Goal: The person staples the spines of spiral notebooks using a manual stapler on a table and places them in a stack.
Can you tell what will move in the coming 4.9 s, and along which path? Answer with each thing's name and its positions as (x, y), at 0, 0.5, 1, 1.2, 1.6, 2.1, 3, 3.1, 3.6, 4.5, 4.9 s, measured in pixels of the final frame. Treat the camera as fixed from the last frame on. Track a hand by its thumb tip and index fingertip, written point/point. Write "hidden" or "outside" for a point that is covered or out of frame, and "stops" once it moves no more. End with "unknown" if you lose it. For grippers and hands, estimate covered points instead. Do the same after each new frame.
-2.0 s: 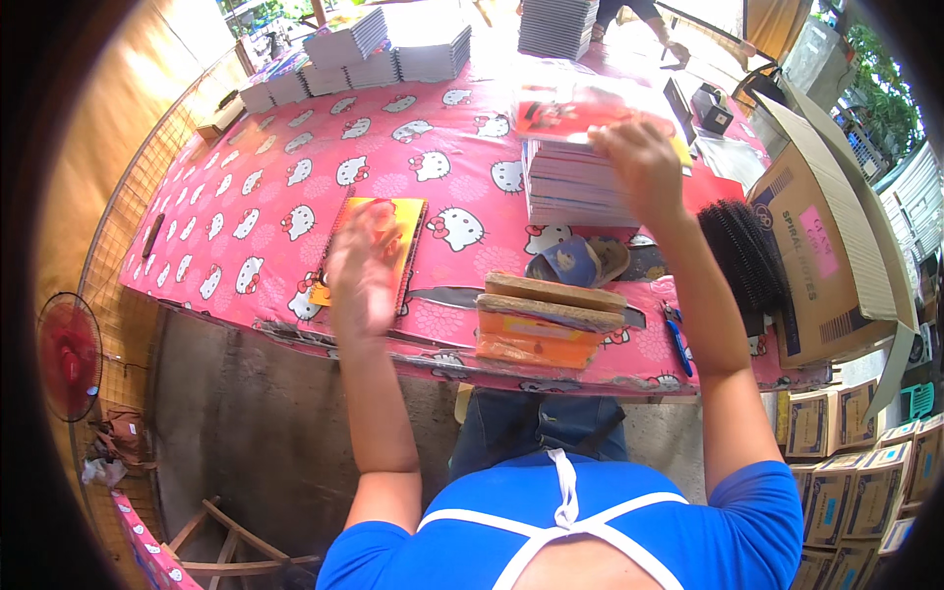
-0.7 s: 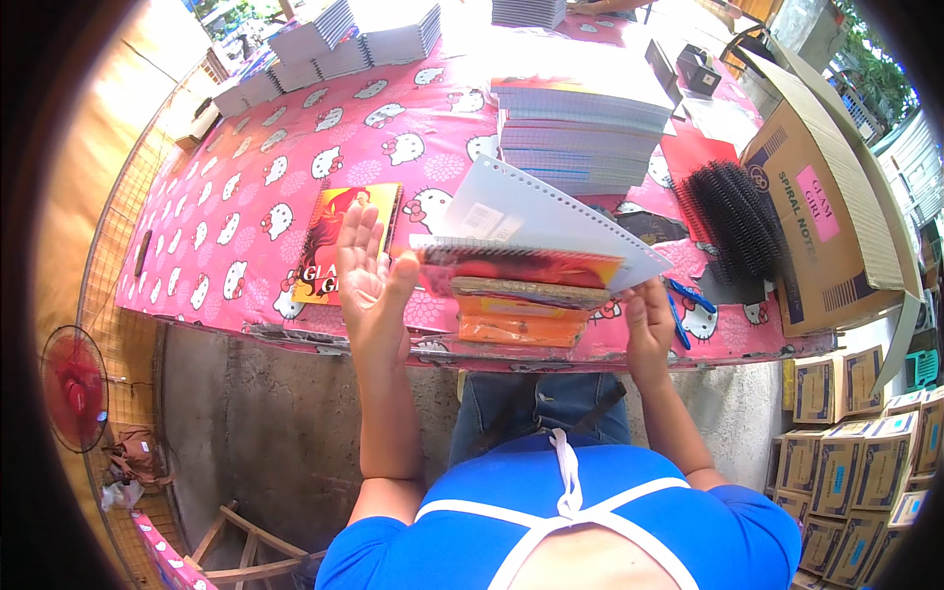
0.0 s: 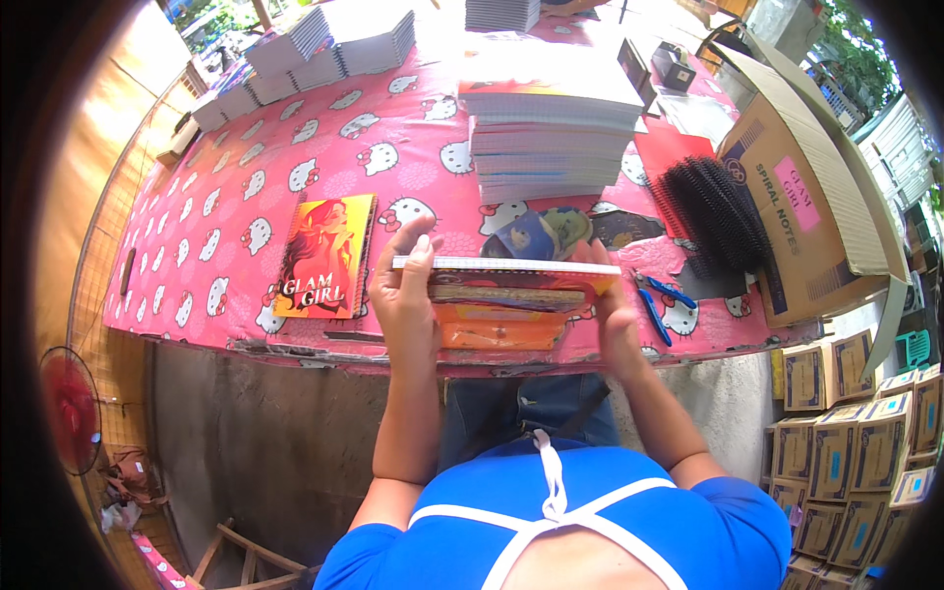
Glam Girl notebook: (506, 276) (515, 273) (509, 277) (510, 282) (510, 281) (509, 287) (507, 284) (510, 281) (517, 279) (421, 293) (460, 267)
blue slipper: (540, 236) (540, 236) (540, 236) (540, 236) (540, 236) (535, 235) (570, 225) (645, 215) (555, 210) (528, 246) (528, 246)
black spiral coil: hidden hidden (653, 259) (649, 276) (650, 279) (650, 295) (613, 271) (610, 270) (563, 257) (455, 280) (531, 284)
left hand: (415, 244)/(414, 216) (561, 270)/(537, 213) (582, 283)/(577, 269) (581, 282)/(579, 270) (583, 285)/(573, 260) (583, 298)/(575, 274) (520, 285)/(494, 264) (519, 284)/(493, 265) (468, 269)/(429, 236) (400, 324)/(346, 330) (519, 335)/(511, 324)
right hand: (641, 294)/(595, 244) (659, 193)/(668, 186) (640, 263)/(634, 238) (632, 284)/(629, 260) (619, 286)/(625, 268) (577, 241)/(563, 215) (598, 239)/(591, 215) (590, 244)/(584, 215) (545, 246)/(526, 205) (630, 305)/(646, 257) (642, 325)/(651, 296)

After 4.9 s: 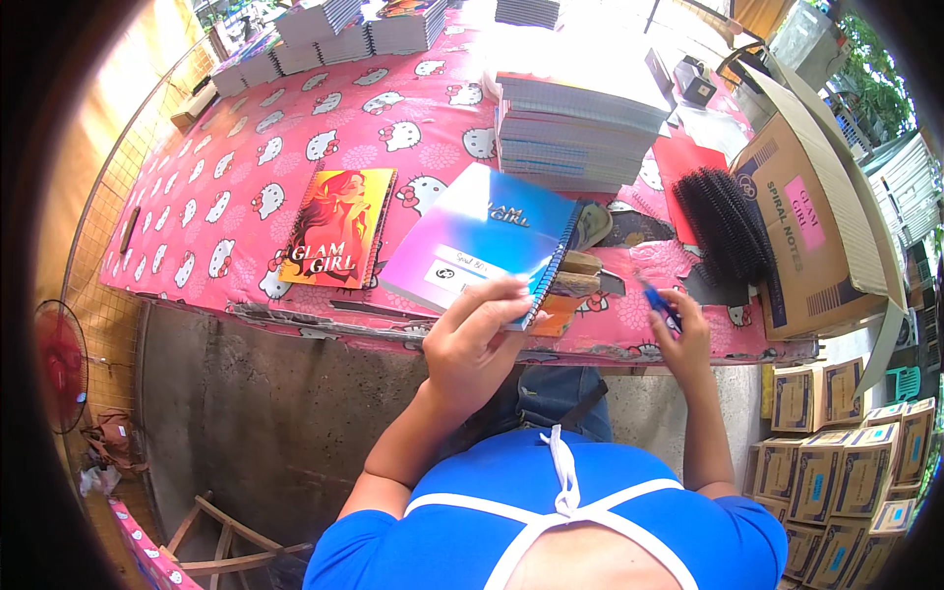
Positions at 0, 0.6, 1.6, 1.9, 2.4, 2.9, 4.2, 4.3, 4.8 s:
Glam Girl notebook: (484, 243) (488, 245) (345, 227) (338, 230) stops
Glam Girl notebook: (583, 66) (583, 66) (583, 66) (583, 66) (523, 176) (528, 257) (520, 259) (520, 259) (528, 263)
blue-handled cutting pliers: (659, 304) (579, 356) (650, 287) (690, 297) stops
black spiral coil: (553, 265) (559, 258) (386, 230) (381, 233) hidden hidden (381, 227) stops
left hand: (535, 315)/(531, 302) (516, 309)/(521, 303) (377, 194)/(379, 171) (378, 182)/(373, 154) (452, 158)/(470, 149) (468, 232)/(425, 182) (601, 279)/(592, 256) (601, 278)/(591, 252) (599, 290)/(593, 268)
right hand: (648, 323)/(659, 295) (606, 353)/(566, 343) (645, 309)/(663, 281) (632, 176)/(647, 142) (574, 225)/(568, 191) (584, 311)/(597, 269) (640, 284)/(637, 267) (637, 281)/(636, 263) (596, 242)/(591, 211)

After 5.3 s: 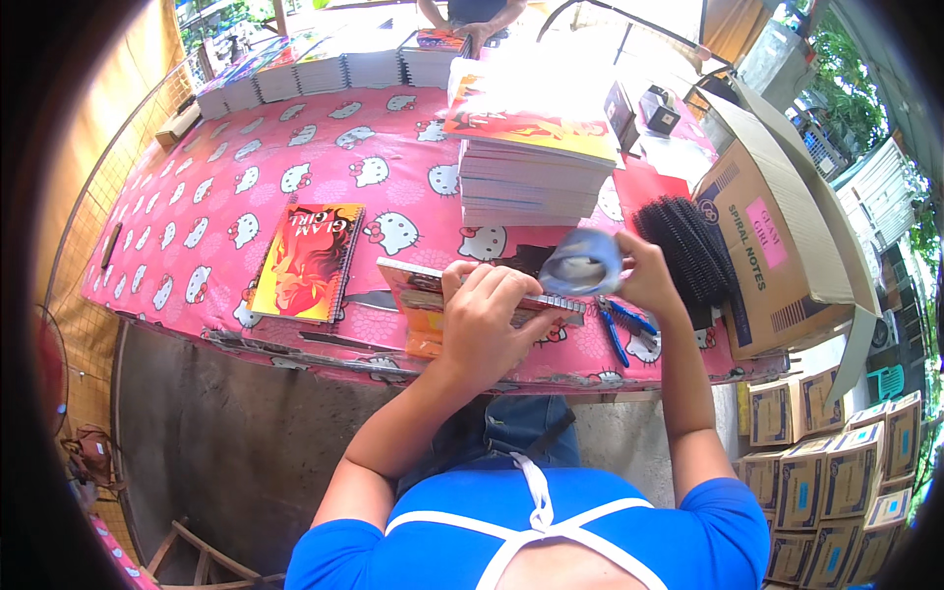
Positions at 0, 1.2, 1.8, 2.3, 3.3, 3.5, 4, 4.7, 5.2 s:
Glam Girl notebook: (481, 294) (496, 283) (498, 282) (367, 251) (427, 279) (430, 278) (311, 221) (306, 255) (306, 255)
Glam Girl notebook: (531, 115) (531, 115) (531, 115) (531, 115) (531, 115) (531, 115) (531, 115) (543, 115) (531, 266)
blue slipper: (583, 264) (517, 217) (462, 228) (527, 259) stops
blue-handled cutting pliers: (619, 324) hidden hidden (612, 318) (543, 364) (513, 360) (609, 296) (630, 322) (630, 322)
black spiral coil: (583, 310) (528, 275) (512, 268) (379, 232) (495, 275) (494, 272) (254, 209) (262, 234) (267, 249)
left hand: (558, 316)/(537, 289) (443, 279)/(411, 244) (413, 273)/(397, 240) (283, 331)/(245, 321) (465, 329)/(475, 313) (461, 331)/(471, 316) (241, 270)/(240, 291) (324, 233)/(334, 212) (444, 266)/(441, 235)
right hand: (597, 281)/(597, 254) (518, 263)/(501, 220) (496, 250)/(487, 216) (611, 339)/(631, 301) (549, 387)/(559, 332) (527, 390)/(520, 348) (603, 314)/(618, 286) (538, 158)/(529, 136) (576, 300)/(576, 285)

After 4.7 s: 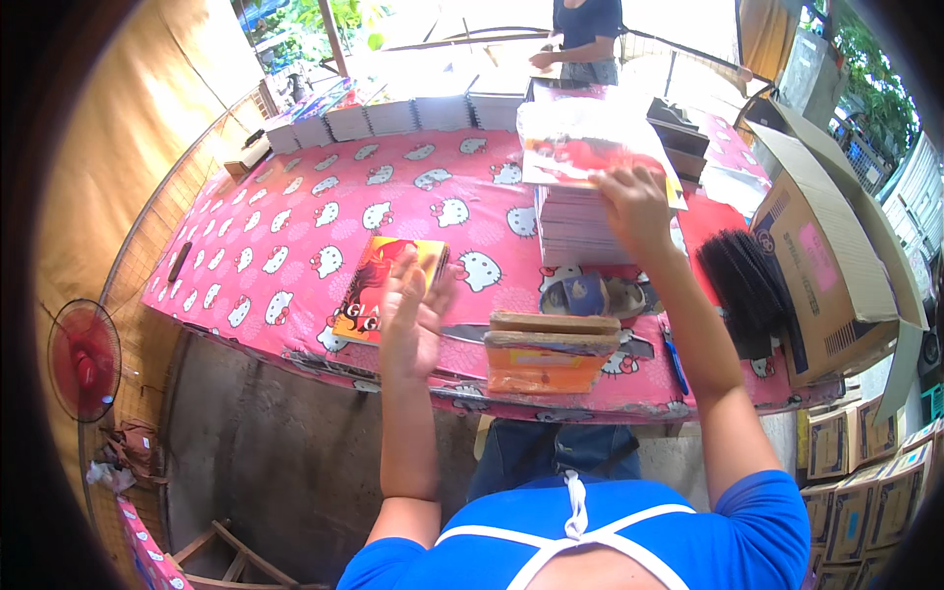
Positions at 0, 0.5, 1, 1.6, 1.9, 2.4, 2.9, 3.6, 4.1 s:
Glam Girl notebook: (602, 162) (601, 304) (601, 301) (547, 326) (544, 326) (553, 324) (549, 331) (545, 328) (551, 335)
black spiral coil: hidden hidden hidden hidden hidden hidden (669, 337) (650, 342) (649, 345)
left hand: (411, 275)/(418, 256) (529, 306)/(526, 278) (523, 311)/(512, 282) (498, 321)/(461, 286) (482, 289)/(466, 267) (612, 327)/(602, 273) (614, 343)/(610, 330) (600, 339)/(596, 323) (605, 346)/(598, 326)
right hand: (600, 203)/(591, 183) (641, 333)/(640, 319) (631, 331)/(632, 320) (602, 391)/(627, 333) (699, 262)/(706, 258) (703, 257)/(708, 259) (655, 343)/(657, 323) (635, 340)/(640, 327) (624, 307)/(626, 286)

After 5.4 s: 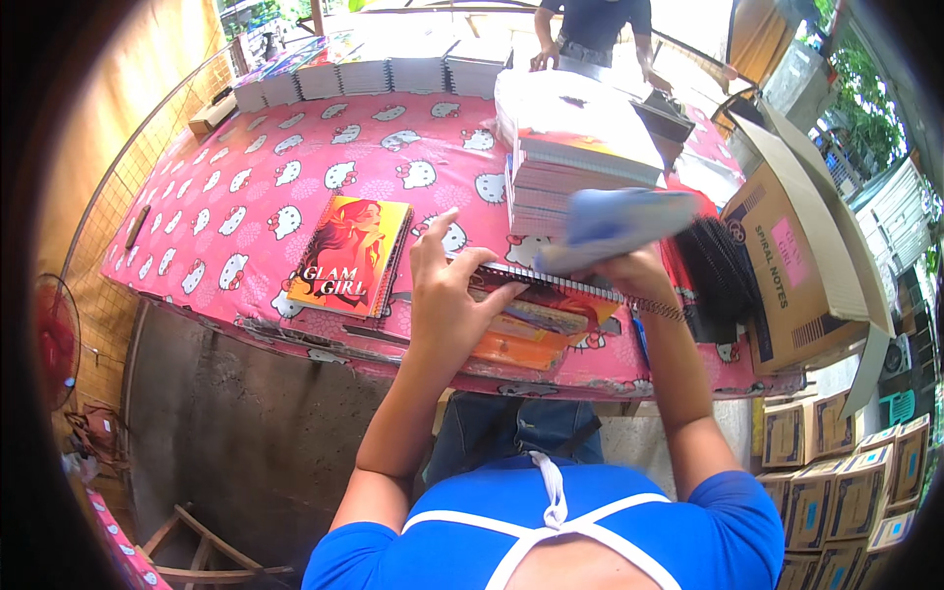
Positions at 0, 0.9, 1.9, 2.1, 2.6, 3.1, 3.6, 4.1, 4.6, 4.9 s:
Glam Girl notebook: (534, 296) (530, 293) (479, 278) (479, 278) (338, 223) (347, 256) stops
Glam Girl notebook: (590, 136) (590, 136) (590, 136) (590, 136) (590, 136) (586, 125) (526, 223) (532, 297) (530, 297) (544, 299)
blue slipper: (617, 229) (508, 237) (542, 260) stops
blue-handled cutting pliers: (639, 332) hidden (576, 366) (561, 376) (637, 319) (670, 324) stops
black spiral coil: (587, 291) (543, 272) (543, 295) (545, 294) (337, 192) (388, 259) stops
left hand: (515, 288)/(490, 260) (456, 269)/(443, 237) (516, 345)/(520, 334) (514, 344)/(518, 337) (235, 215)/(225, 215) (393, 232)/(376, 203) (474, 222)/(475, 204) (483, 275)/(445, 219) (462, 278)/(407, 234) (537, 291)/(512, 233)
right hand: (591, 275)/(579, 238) (546, 258)/(545, 232) (569, 387)/(571, 348) (572, 380)/(552, 364) (631, 327)/(645, 308) (593, 158)/(597, 135) (596, 281)/(607, 247) (571, 350)/(580, 317) (654, 266)/(666, 255) (664, 260)/(676, 259)

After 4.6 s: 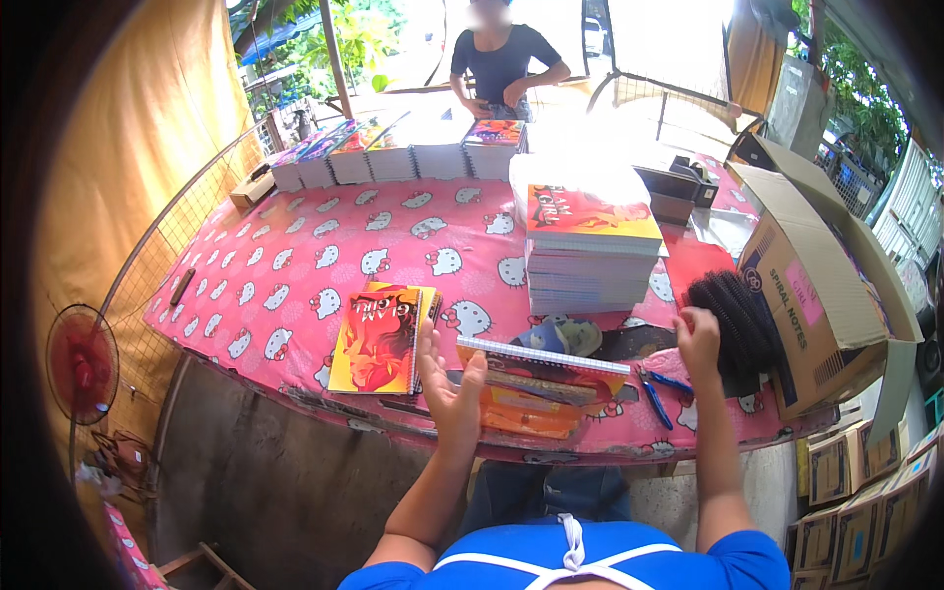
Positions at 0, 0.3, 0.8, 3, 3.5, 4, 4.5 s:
blue slipper: (558, 338) (558, 338) (558, 338) (550, 339) (688, 337) (659, 329) (607, 319)
black spiral coil: hidden hidden (649, 370) (625, 383) (623, 379) (610, 372) (600, 369)
left hand: (480, 361)/(431, 323) (543, 370)/(514, 322) (601, 381)/(598, 359) (586, 390)/(579, 367) (574, 385)/(559, 367) (542, 376)/(525, 350) (532, 368)/(502, 342)
right hand: (671, 329)/(681, 316) (683, 321)/(695, 317) (650, 379)/(650, 356) (581, 354)/(572, 329) (643, 353)/(639, 326) (614, 357)/(605, 322) (580, 354)/(574, 324)

